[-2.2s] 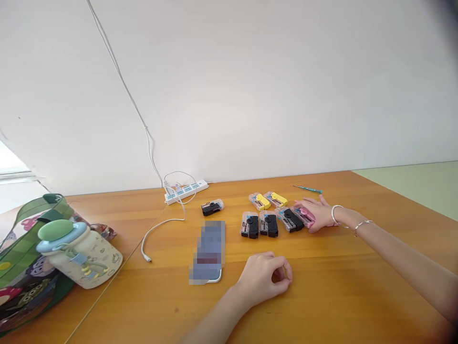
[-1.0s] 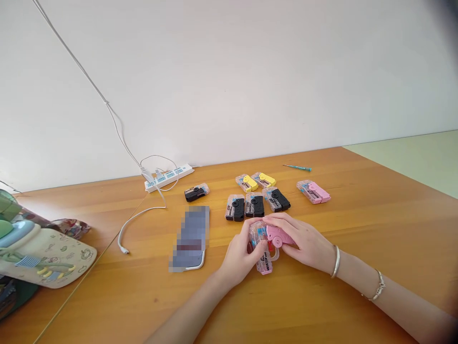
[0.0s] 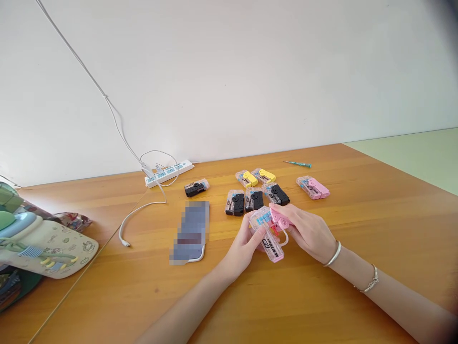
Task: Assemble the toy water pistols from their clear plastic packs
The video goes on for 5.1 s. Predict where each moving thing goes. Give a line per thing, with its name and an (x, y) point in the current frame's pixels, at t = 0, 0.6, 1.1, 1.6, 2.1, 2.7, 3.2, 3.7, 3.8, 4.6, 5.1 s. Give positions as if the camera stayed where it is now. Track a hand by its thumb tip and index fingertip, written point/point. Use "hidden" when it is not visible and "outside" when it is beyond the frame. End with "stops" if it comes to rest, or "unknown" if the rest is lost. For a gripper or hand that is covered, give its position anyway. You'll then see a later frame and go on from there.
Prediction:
pink toy pistol grip: (280, 219) (291, 209) (281, 226) (274, 230) (264, 219) (259, 223) (251, 218) (252, 212) (252, 212) (254, 214) (257, 214)
clear toy pistol body with pink tip: (268, 236) (256, 242) (267, 244) stops
left hand: (266, 225)/(265, 215) (258, 229)/(258, 227) (262, 234)/(265, 226) (272, 237)/(270, 242) (266, 229)/(271, 236) (259, 231)/(252, 245) (248, 222)/(244, 239) (250, 219)/(256, 229) (250, 219)/(256, 230) (256, 221)/(259, 231) (259, 224)/(255, 239)
right hand: (285, 220)/(269, 207) (291, 212)/(280, 199) (282, 228)/(273, 217) (280, 228)/(286, 237) (275, 231)/(272, 225) (272, 232)/(274, 236) (259, 223)/(261, 227) (273, 213)/(267, 217) (274, 213)/(266, 213) (265, 224)/(261, 226) (263, 223)/(266, 229)

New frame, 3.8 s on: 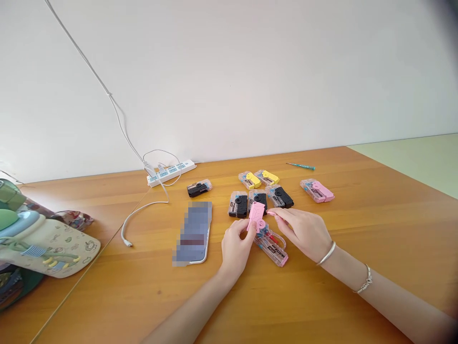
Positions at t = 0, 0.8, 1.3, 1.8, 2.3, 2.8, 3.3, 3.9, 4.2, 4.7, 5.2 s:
pink toy pistol grip: (256, 215) (259, 216) (261, 217) (262, 215) (258, 222) (259, 230) (261, 236) (260, 234) (260, 232) stops
left hand: (254, 222)/(260, 233) (260, 224)/(263, 234) (263, 228)/(259, 242) (262, 228)/(263, 233) (257, 220)/(265, 218) (261, 225)/(263, 235) (262, 230)/(257, 246) (260, 228)/(256, 245) (263, 227)/(259, 244) (259, 222)/(260, 237) (262, 224)/(266, 234)
right hand: (278, 216)/(270, 216) (270, 227)/(266, 229) (267, 227)/(270, 232) (269, 226)/(269, 226) (273, 225)/(266, 224) (270, 229)/(272, 230) (270, 230)/(272, 235) (267, 229)/(270, 236) (272, 220)/(273, 229) (272, 223)/(266, 223) (270, 227)/(268, 225)

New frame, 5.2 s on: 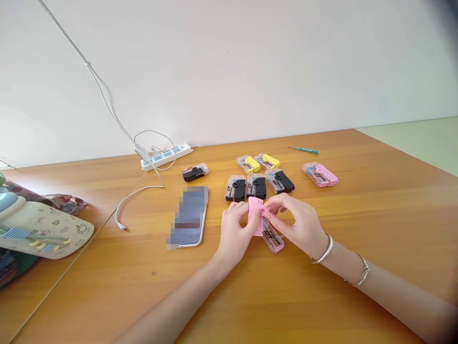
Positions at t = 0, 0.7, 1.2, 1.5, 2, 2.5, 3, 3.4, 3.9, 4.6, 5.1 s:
pink toy pistol grip: (255, 213) (257, 213) (260, 207) (278, 198) (289, 191) (285, 190) (282, 189) (277, 204) (271, 216) (271, 222) (271, 226)
clear toy pistol body with pink tip: (272, 235) (272, 235) (272, 235) (270, 232) (279, 238) (272, 227) (260, 213) (253, 221) (252, 223) (254, 230) (252, 231)
left hand: (259, 208)/(263, 218) (261, 213)/(258, 228) (260, 213)/(263, 210) (269, 223)/(264, 201) (283, 243)/(276, 212) (272, 223)/(265, 203) (258, 204)/(255, 192) (251, 204)/(251, 197) (252, 208)/(252, 200) (256, 213)/(258, 206) (254, 210)/(255, 205)
right hand: (267, 211)/(266, 209) (267, 212)/(270, 221) (266, 207)/(263, 201) (281, 186)/(276, 183) (295, 179)/(288, 179) (285, 189)/(280, 186) (276, 200)/(268, 179) (271, 216)/(264, 196) (271, 227)/(257, 206) (271, 230)/(259, 215) (267, 240)/(254, 213)

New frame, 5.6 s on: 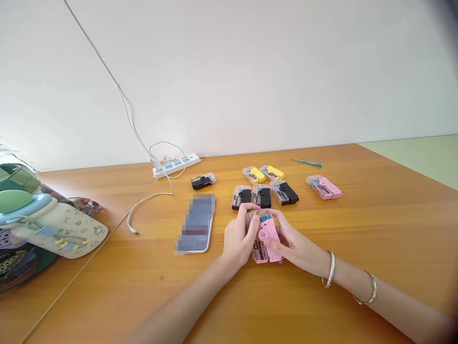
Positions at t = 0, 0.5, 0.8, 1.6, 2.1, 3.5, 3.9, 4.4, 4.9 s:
pink toy pistol grip: (271, 240) (275, 228) (293, 199) (309, 194) (313, 191) stops
clear toy pistol body with pink tip: (258, 238) (272, 228) (290, 195) (304, 191) stops
black toy pistol grip: (289, 193) (289, 193) (289, 193) (289, 193) (289, 203) (277, 232) (280, 226) (280, 207) (277, 215)
clear toy pistol body with black tip: (280, 193) (280, 193) (280, 193) (280, 193) (280, 200) (263, 226) (260, 225) (258, 223) (264, 233)
left hand: (255, 215)/(258, 212) (256, 212)/(256, 208) (257, 215)/(262, 210) (266, 233)/(276, 233) (265, 233)/(275, 238) (262, 215)/(261, 203) (260, 210)/(261, 201) (257, 208)/(259, 201) (266, 217)/(263, 204)
right hand: (264, 237)/(260, 213) (269, 242)/(258, 212) (281, 214)/(281, 187) (297, 202)/(296, 183) (284, 216)/(288, 198) (272, 249)/(262, 215) (283, 243)/(267, 206) (295, 198)/(283, 194) (280, 219)/(268, 208)

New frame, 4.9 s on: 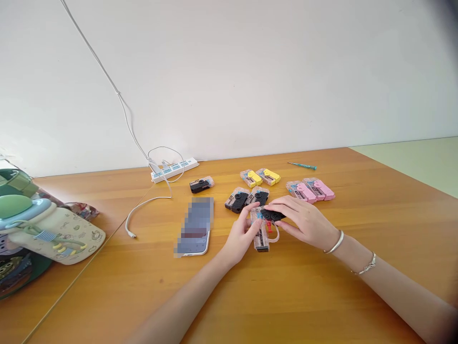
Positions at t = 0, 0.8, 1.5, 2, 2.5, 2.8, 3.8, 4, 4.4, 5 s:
black toy pistol grip: (273, 215) (274, 211) (274, 213) (274, 221) (274, 221) (274, 222) (278, 216) (288, 205) (286, 204) (274, 223)
clear toy pistol body with black tip: (261, 232) (269, 234) (261, 227) (264, 239) (264, 239) (263, 240) (263, 227) (270, 239) (261, 249) (266, 254)
left hand: (263, 218)/(260, 206) (266, 218)/(262, 211) (261, 222)/(258, 202) (262, 231)/(266, 209) (263, 230)/(266, 210) (263, 228)/(267, 211) (264, 225)/(266, 204) (270, 231)/(271, 209) (266, 232)/(268, 227) (265, 224)/(266, 226)
right hand: (276, 220)/(265, 209) (281, 215)/(276, 213) (280, 217)/(269, 199) (279, 222)/(272, 217) (280, 219)/(273, 214) (279, 221)/(277, 217) (285, 212)/(277, 205) (290, 206)/(283, 196) (287, 207)/(284, 198) (278, 223)/(269, 215)

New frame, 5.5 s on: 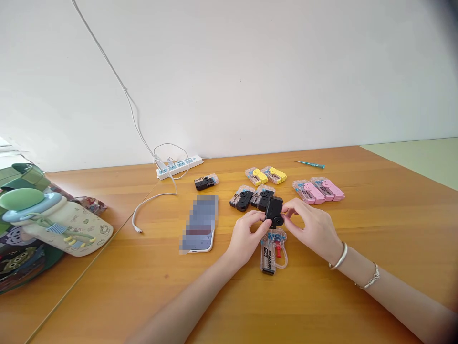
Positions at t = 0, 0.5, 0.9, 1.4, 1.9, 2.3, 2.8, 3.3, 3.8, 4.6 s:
black toy pistol grip: (274, 211) (270, 214) (269, 217) (268, 214) (267, 220) (266, 212) (264, 207) (266, 208) (267, 210) (266, 215)
left hand: (270, 220)/(274, 223) (270, 222)/(275, 229) (270, 225)/(272, 234) (263, 218)/(265, 231) (265, 222)/(263, 238) (263, 217)/(265, 228) (262, 215)/(266, 220) (266, 217)/(267, 223) (267, 220)/(266, 228) (264, 214)/(270, 214)
right hand: (288, 215)/(284, 215) (279, 223)/(280, 221) (281, 225)/(280, 227) (277, 224)/(279, 223) (276, 225)/(276, 229) (281, 213)/(279, 219) (280, 214)/(274, 214) (275, 218)/(275, 217) (274, 220)/(274, 226) (282, 215)/(274, 216)

